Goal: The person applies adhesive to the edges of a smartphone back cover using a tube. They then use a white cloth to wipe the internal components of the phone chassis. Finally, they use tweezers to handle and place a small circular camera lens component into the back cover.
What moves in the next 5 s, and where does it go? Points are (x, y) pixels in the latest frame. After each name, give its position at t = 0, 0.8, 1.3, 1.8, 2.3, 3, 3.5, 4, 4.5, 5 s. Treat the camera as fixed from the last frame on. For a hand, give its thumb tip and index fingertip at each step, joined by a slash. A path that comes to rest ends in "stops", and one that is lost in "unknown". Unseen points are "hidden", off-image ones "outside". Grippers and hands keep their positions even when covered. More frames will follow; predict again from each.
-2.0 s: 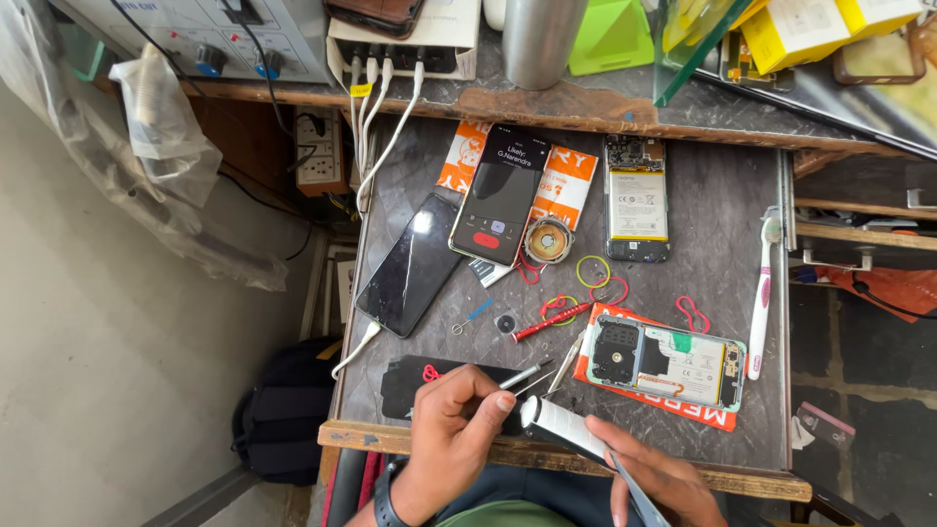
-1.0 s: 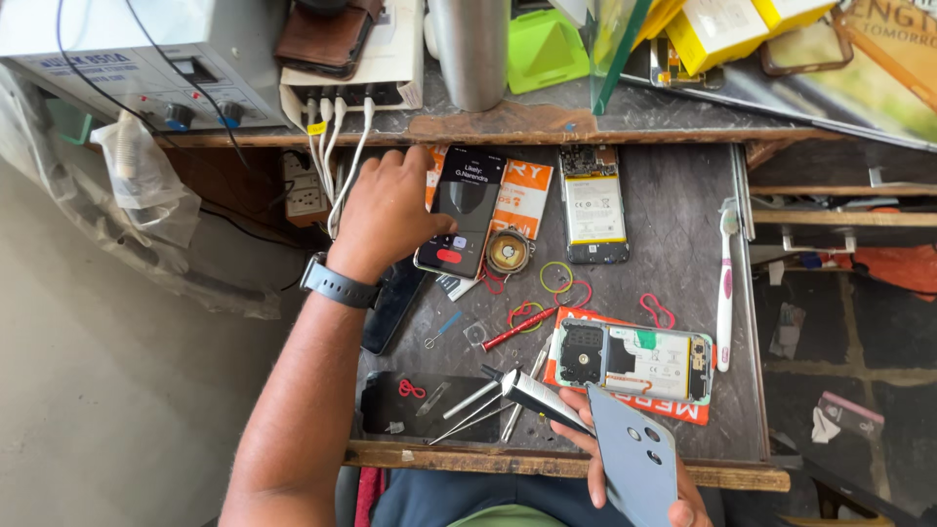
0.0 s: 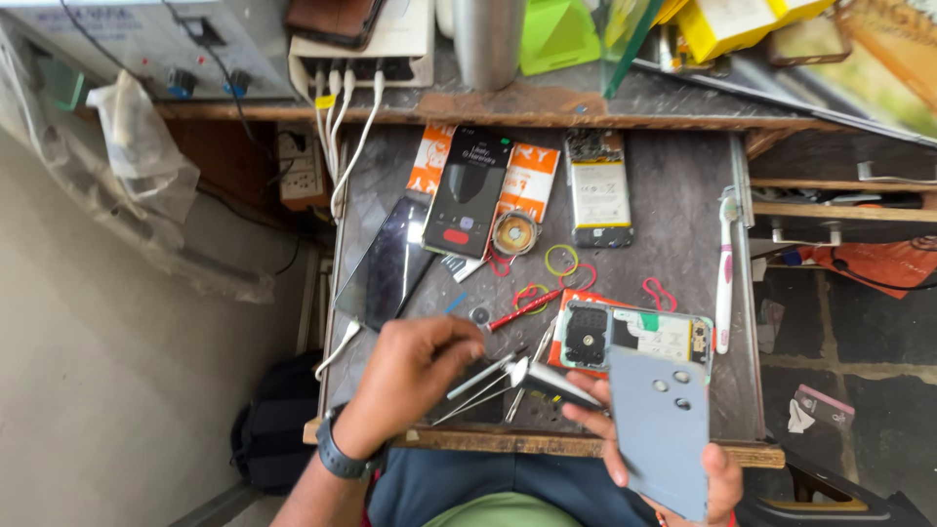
black and white adhesive tube: (559, 385) (552, 407) (460, 445) (458, 415) (482, 406) (473, 404) (544, 428) (551, 425) (556, 429) (567, 438)
phone back cover, mint green with grey inside: (660, 430) (650, 457) (697, 433) (646, 424) (628, 434) (615, 451) (609, 461) stops
left hand: (476, 348)/(475, 341) (558, 423)/(575, 392) (437, 467)/(465, 394) (408, 430)/(467, 396) (424, 407)/(487, 370) (453, 413)/(473, 373) (535, 444)/(539, 391) (540, 447)/(544, 392) (541, 448)/(545, 399) (545, 460)/(557, 408)
right hand: (722, 450)/(619, 372) (714, 472)/(641, 394) (748, 458)/(670, 375) (720, 428)/(615, 362) (692, 430)/(608, 369) (679, 456)/(598, 393) (663, 491)/(594, 428) (657, 497)/(589, 435) (653, 499)/(586, 437) (661, 494)/(586, 422)

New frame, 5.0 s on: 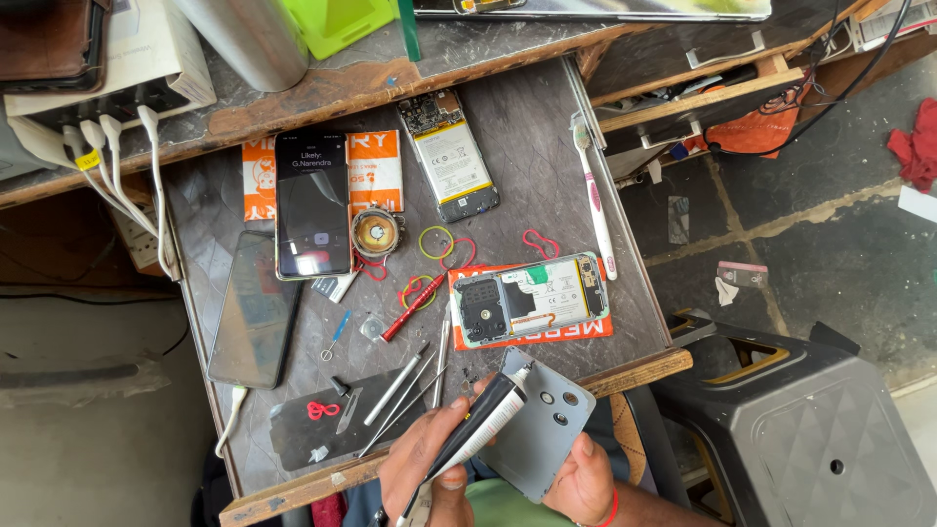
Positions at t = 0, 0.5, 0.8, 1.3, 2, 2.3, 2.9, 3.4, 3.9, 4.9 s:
black and white adhesive tube: (473, 429) (481, 432) (487, 437) (495, 450) (515, 466) (515, 465) (519, 475) (518, 478) (517, 482) (513, 492)
phone back cover, mint green with grey inside: (533, 425) (535, 426) (536, 428) (533, 428) (530, 428) (531, 431) (532, 430) (537, 423) (540, 415) (549, 408)
left hand: (452, 464)/(459, 400) (463, 464)/(464, 403) (470, 465)/(467, 410) (473, 480)/(475, 419) (487, 500)/(493, 440) (489, 496)/(490, 439) (502, 495)/(496, 446) (493, 511)/(495, 453) (495, 511)/(496, 455) (490, 523)/(493, 466)
right hand: (587, 434)/(507, 391) (586, 438)/(503, 385) (586, 439)/(504, 386) (583, 435)/(494, 389) (584, 444)/(495, 389) (584, 444)/(493, 393) (584, 444)/(496, 391) (592, 442)/(494, 384) (594, 441)/(505, 371) (615, 446)/(518, 352)

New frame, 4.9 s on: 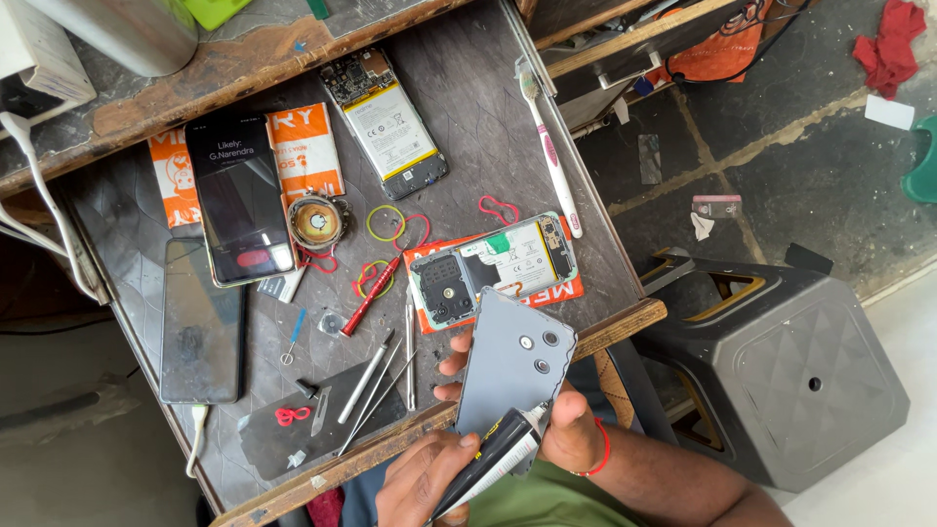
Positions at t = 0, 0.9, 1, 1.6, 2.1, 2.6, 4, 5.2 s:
black and white adhesive tube: (489, 460) (488, 469) (488, 470) (491, 474) (492, 477) (496, 479) (484, 475) (468, 464)
phone back cover, mint green with grey inside: (514, 373) (526, 354) (529, 352) (545, 339) (562, 329) (575, 323) (606, 312) (611, 315)
left hand: (468, 495)/(467, 437) (467, 496)/(469, 445) (467, 497)/(469, 444) (469, 503)/(471, 452) (473, 504)/(475, 452) (477, 505)/(476, 456) (468, 498)/(466, 451) (452, 481)/(449, 440)
right hand: (581, 404)/(479, 318) (602, 387)/(490, 299) (606, 383)/(493, 296) (620, 372)/(514, 276) (637, 362)/(530, 265) (653, 352)/(541, 261) (691, 349)/(581, 246) (697, 351)/(592, 247)

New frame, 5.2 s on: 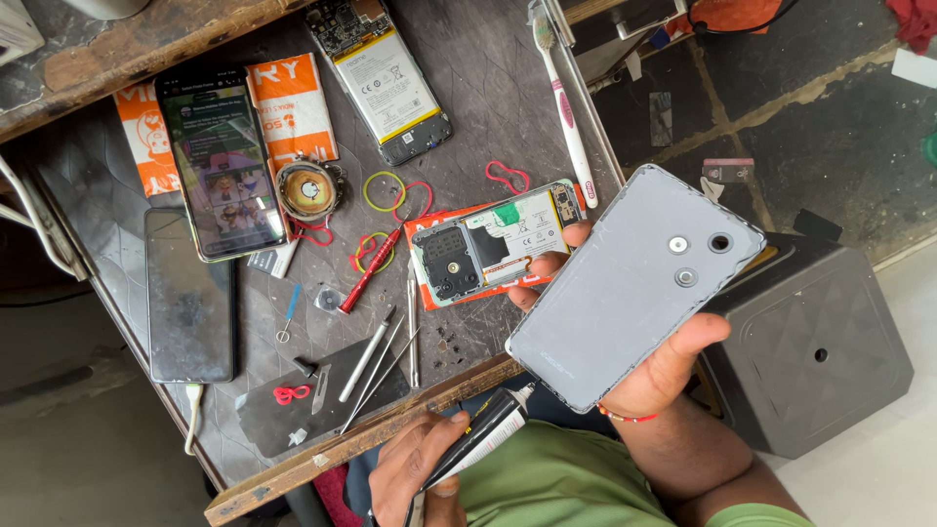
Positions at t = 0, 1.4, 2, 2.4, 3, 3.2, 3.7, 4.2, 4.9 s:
black and white adhesive tube: (476, 438) (445, 426) (446, 430) (446, 424) (451, 423) stops
phone back cover, mint green with grey inside: (634, 288) (639, 293) (640, 291) (628, 301) (617, 312) (611, 318) (597, 333) (588, 349) (576, 367)
left hand: (459, 455)/(455, 413) (425, 448)/(425, 402) (431, 450)/(427, 405) (429, 449)/(428, 402) (436, 449)/(431, 400) (434, 449)/(432, 398) (439, 444)/(431, 400) stops
right hand: (731, 330)/(615, 212) (738, 335)/(629, 212) (740, 332)/(626, 216) (724, 342)/(608, 227) (714, 353)/(586, 238) (702, 354)/(577, 245) (687, 369)/(565, 258) (675, 386)/(542, 285) (661, 404)/(544, 297)

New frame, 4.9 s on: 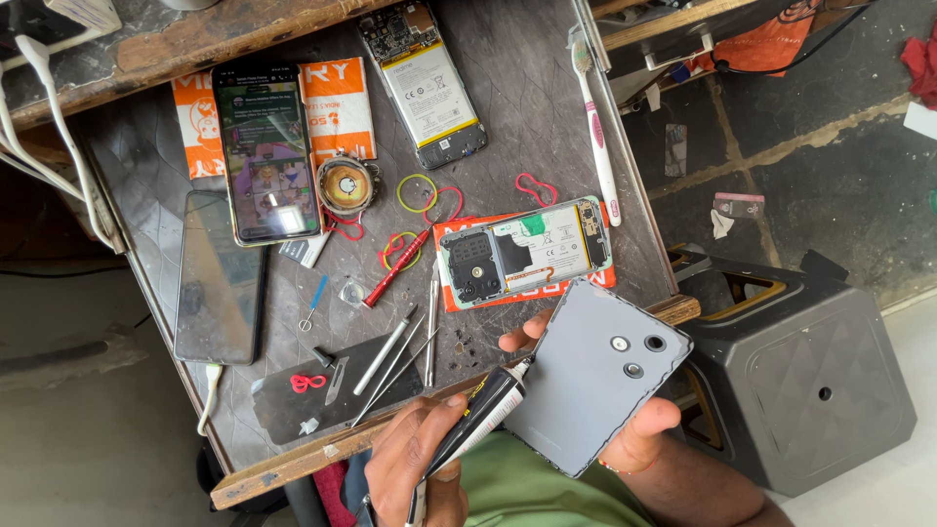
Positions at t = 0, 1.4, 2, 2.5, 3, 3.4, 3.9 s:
black and white adhesive tube: (473, 420) (464, 417) (455, 410) (450, 413) (456, 414) (461, 421) (463, 429)
phone back cover, mint green with grey inside: (594, 376) (565, 398) (558, 396) (553, 400) (555, 396) (561, 393) (575, 385)
left hand: (459, 437)/(453, 396) (455, 430)/(442, 394) (443, 424)/(429, 390) (437, 430)/(425, 392) (441, 429)/(430, 395) (453, 437)/(440, 402) (460, 445)/(445, 410)
right hand: (681, 417)/(565, 306) (638, 440)/(518, 348) (623, 437)/(520, 350) (618, 443)/(512, 354) (621, 437)/(520, 348) (636, 438)/(521, 337) (651, 435)/(539, 320)

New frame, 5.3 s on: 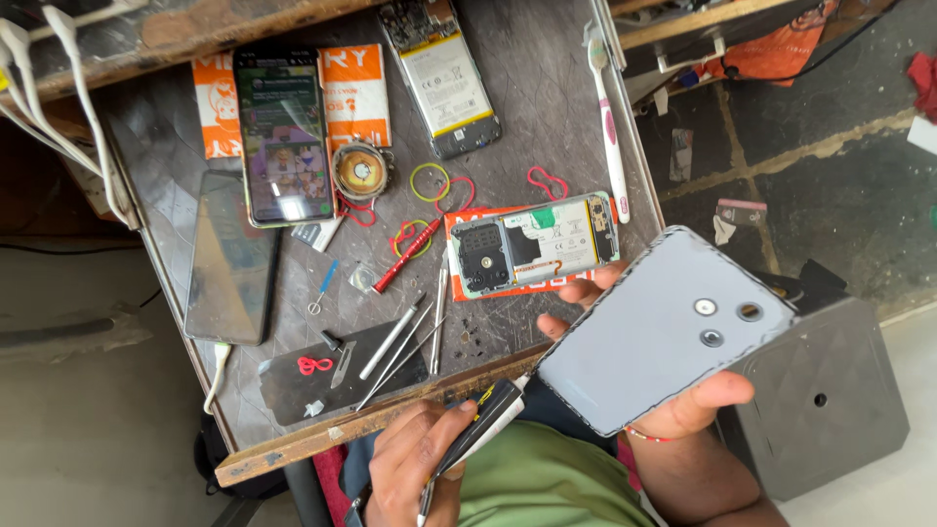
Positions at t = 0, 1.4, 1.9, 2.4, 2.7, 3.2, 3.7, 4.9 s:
black and white adhesive tube: (474, 432) (330, 426) (330, 426) (334, 428) (333, 429) (310, 419) (495, 380) (569, 330)
phone back cover, mint green with grey inside: (665, 329) (531, 241) (532, 242) (531, 241) (534, 245) (534, 246) (540, 236) (540, 236)
left hand: (467, 446)/(461, 404) (295, 453)/(329, 392) (294, 456)/(331, 392) (299, 458)/(333, 396) (299, 459)/(335, 395) (276, 437)/(316, 382) (487, 398)/(515, 390) (315, 378)/(299, 354)
right hand: (749, 393)/(638, 263) (517, 295)/(488, 223) (519, 296)/(475, 241) (504, 294)/(476, 249) (502, 297)/(479, 254) (501, 309)/(476, 256) (523, 419)/(474, 354) (578, 341)/(546, 311)

